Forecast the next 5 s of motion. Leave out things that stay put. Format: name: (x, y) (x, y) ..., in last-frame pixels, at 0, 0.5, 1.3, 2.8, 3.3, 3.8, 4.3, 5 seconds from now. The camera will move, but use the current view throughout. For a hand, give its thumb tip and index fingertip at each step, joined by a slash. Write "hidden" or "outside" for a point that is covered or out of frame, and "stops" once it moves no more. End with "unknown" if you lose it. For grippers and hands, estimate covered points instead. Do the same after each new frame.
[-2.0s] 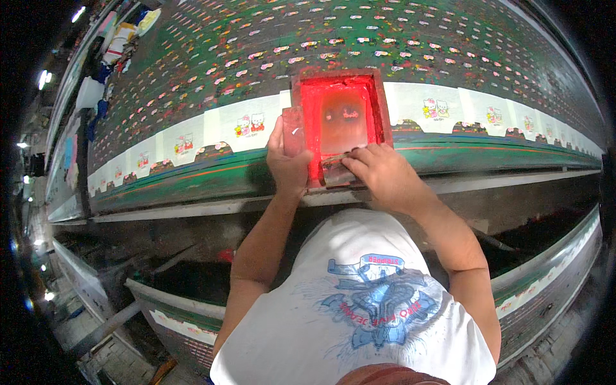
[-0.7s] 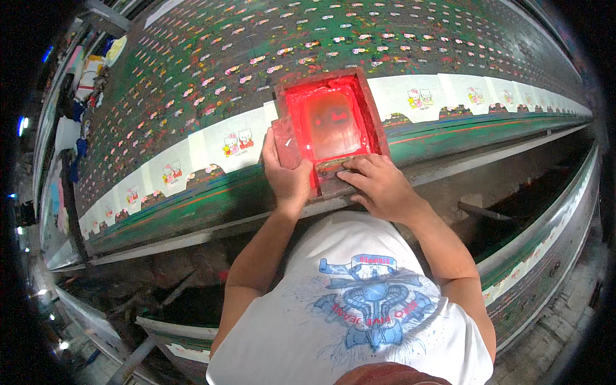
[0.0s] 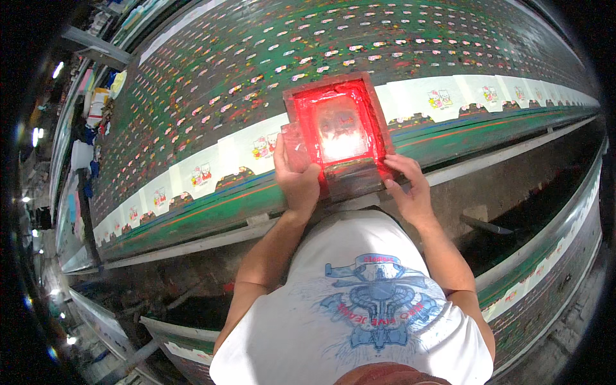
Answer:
red wooden screen-printing frame: (340, 133) (364, 130) (364, 129) (365, 126) (430, 112) (442, 113) stops
small dark squeegee: (351, 178) (374, 173) (379, 159) (380, 170) (443, 153) (451, 151) (458, 143) (442, 104)
left hand: (312, 163)/(280, 135) (335, 158)/(300, 130) (340, 154)/(308, 129) (342, 154)/(307, 126) (411, 134)/(378, 103) (416, 136)/(384, 106) (424, 135)/(391, 105) (418, 129)/(389, 108)
right hand: (385, 183)/(386, 162) (412, 179)/(410, 159) (399, 158)/(385, 150) (404, 178)/(402, 157) (466, 157)/(467, 141) (473, 164)/(474, 147) (471, 146)/(459, 137) (453, 109)/(438, 96)

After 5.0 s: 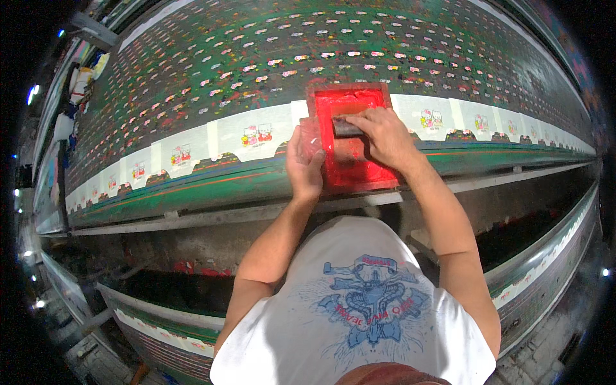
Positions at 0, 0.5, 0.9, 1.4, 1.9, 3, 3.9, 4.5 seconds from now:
red wooden screen-printing frame: (352, 138) (353, 135) (353, 133) (408, 128) (434, 130) (432, 133) (436, 132) (465, 129)
small dark squeegee: (354, 126) (357, 174) (358, 176) (410, 172) (434, 168) (431, 106) (440, 168) (469, 165)
left hand: (322, 150)/(297, 126) (326, 153)/(300, 126) (327, 157)/(296, 127) (381, 149)/(353, 115) (406, 149)/(380, 116) (413, 150)/(385, 116) (413, 151)/(388, 119) (447, 148)/(428, 117)
right hand: (369, 133)/(350, 118) (372, 185)/(356, 168) (383, 186)/(386, 164) (433, 182)/(439, 163) (459, 180)/(463, 163) (445, 109)/(433, 98) (448, 185)/(443, 167) (484, 173)/(486, 158)

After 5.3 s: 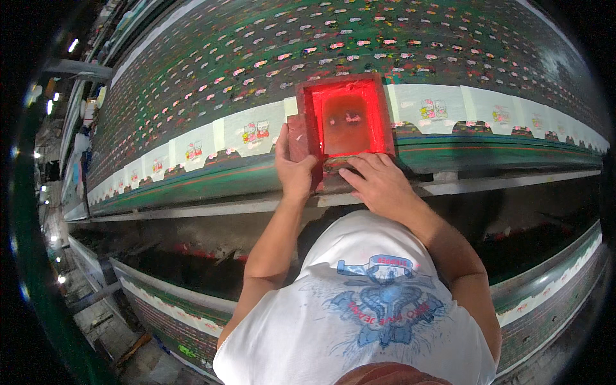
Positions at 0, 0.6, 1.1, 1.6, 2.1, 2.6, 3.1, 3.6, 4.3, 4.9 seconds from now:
red wooden screen-printing frame: (346, 128) (348, 133) (344, 127) (343, 128) (349, 130) (360, 128) (432, 126) stops
small dark squeegee: (346, 173) (344, 104) (345, 161) (349, 166) (348, 172) (368, 176) (437, 167) (441, 167) (434, 92) (443, 165)
left hand: (315, 157)/(286, 125) (311, 149)/(292, 124) (308, 147)/(290, 120) (302, 142)/(286, 119) (312, 147)/(285, 123) (326, 151)/(295, 121) (399, 145)/(370, 111) (403, 145)/(373, 111) (408, 145)/(379, 112) (410, 146)/(381, 113)
right hand: (355, 190)/(346, 172) (360, 109)/(344, 95) (349, 172)/(337, 158) (345, 187)/(341, 176) (353, 194)/(346, 172) (397, 174)/(400, 154) (467, 174)/(468, 156) (450, 186)/(445, 168) (449, 96)/(434, 83) (454, 177)/(441, 160)

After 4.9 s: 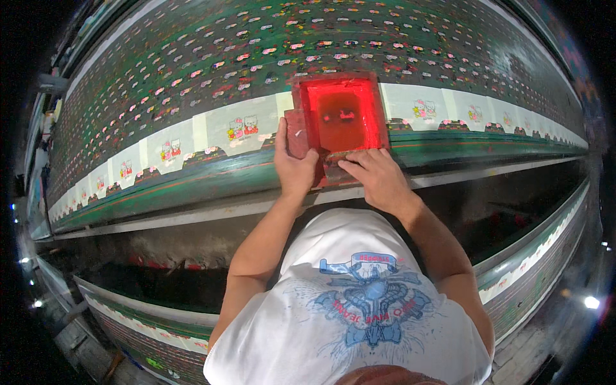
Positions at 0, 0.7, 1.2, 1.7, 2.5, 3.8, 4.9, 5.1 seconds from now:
red wooden screen-printing frame: (340, 128) (402, 121) (427, 122) stops
small dark squeegee: (346, 167) (406, 162) (429, 160) (432, 159) (433, 121) (435, 129) (431, 159) (436, 158)
left hand: (313, 151)/(283, 120) (370, 139)/(343, 106) (394, 140)/(369, 107) (393, 142)/(366, 109) (400, 140)/(373, 110) (396, 132)/(378, 110) (401, 139)/(375, 111) (398, 141)/(372, 110)
right hand: (362, 178)/(343, 162) (428, 170)/(431, 151) (451, 173)/(455, 156) (443, 177)/(435, 165) (448, 130)/(438, 114) (438, 128)/(433, 129) (439, 172)/(431, 156) (444, 171)/(446, 151)

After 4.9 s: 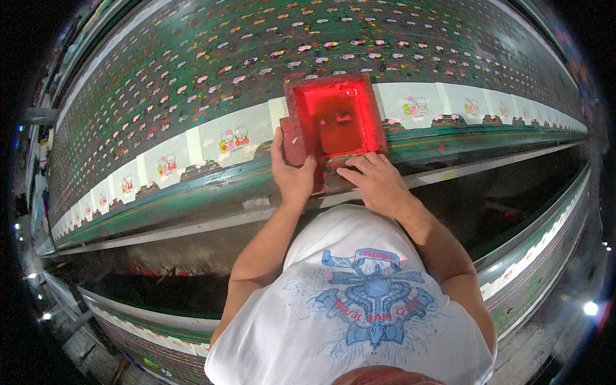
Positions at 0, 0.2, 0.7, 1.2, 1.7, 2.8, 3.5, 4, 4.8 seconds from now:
red wooden screen-printing frame: (336, 130) (337, 128) (405, 120) (416, 121) (406, 119) (417, 117) (424, 116) (469, 117) (470, 115)
small dark squeegee: (345, 173) (349, 173) (411, 160) (427, 157) (423, 153) (423, 140) (430, 157) (472, 149) (477, 146)
left hand: (311, 155)/(279, 130) (306, 158)/(274, 130) (375, 143)/(346, 114) (383, 144)/(354, 113) (384, 144)/(355, 111) (396, 138)/(370, 113) (400, 140)/(375, 109) (449, 133)/(428, 105) (451, 137)/(428, 108)
right hand: (357, 187)/(343, 171) (364, 185)/(361, 163) (435, 165)/(438, 148) (441, 176)/(440, 160) (435, 165)/(425, 153) (440, 148)/(422, 134) (452, 161)/(455, 143) (489, 153)/(492, 139) (485, 157)/(480, 146)

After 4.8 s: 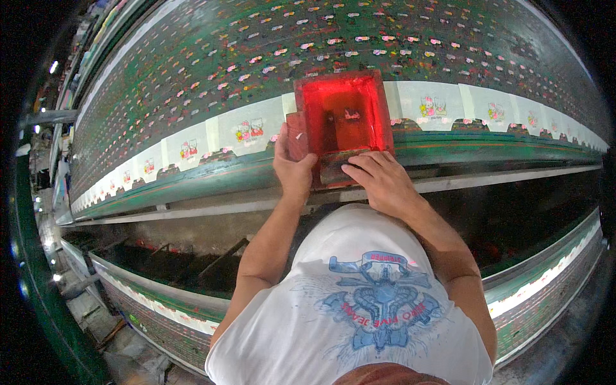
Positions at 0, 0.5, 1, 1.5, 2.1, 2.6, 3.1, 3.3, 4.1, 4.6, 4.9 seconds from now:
red wooden screen-printing frame: (345, 125) (348, 128) (346, 129) (347, 126) (417, 120) (434, 122) (427, 121) (431, 123) (432, 119) (434, 122) (451, 118)
small dark squeegee: (344, 167) (345, 116) (344, 135) (350, 172) (422, 163) (436, 163) (436, 157) (433, 119) (438, 151) (439, 164) (455, 162)
left hand: (314, 155)/(285, 125) (318, 150)/(291, 124) (316, 150)/(293, 126) (317, 151)/(290, 123) (386, 142)/(359, 110) (400, 143)/(371, 110) (403, 143)/(375, 110) (405, 143)/(378, 109) (402, 128)/(380, 107) (406, 138)/(381, 108) (424, 141)/(398, 108)
right hand: (362, 182)/(348, 167) (366, 120)/(351, 111) (369, 144)/(345, 128) (360, 193)/(350, 172) (448, 172)/(452, 154) (461, 177)/(464, 161) (449, 159)/(438, 149) (449, 122)/(438, 114) (450, 163)/(436, 146) (447, 182)/(446, 159) (477, 169)/(482, 149)

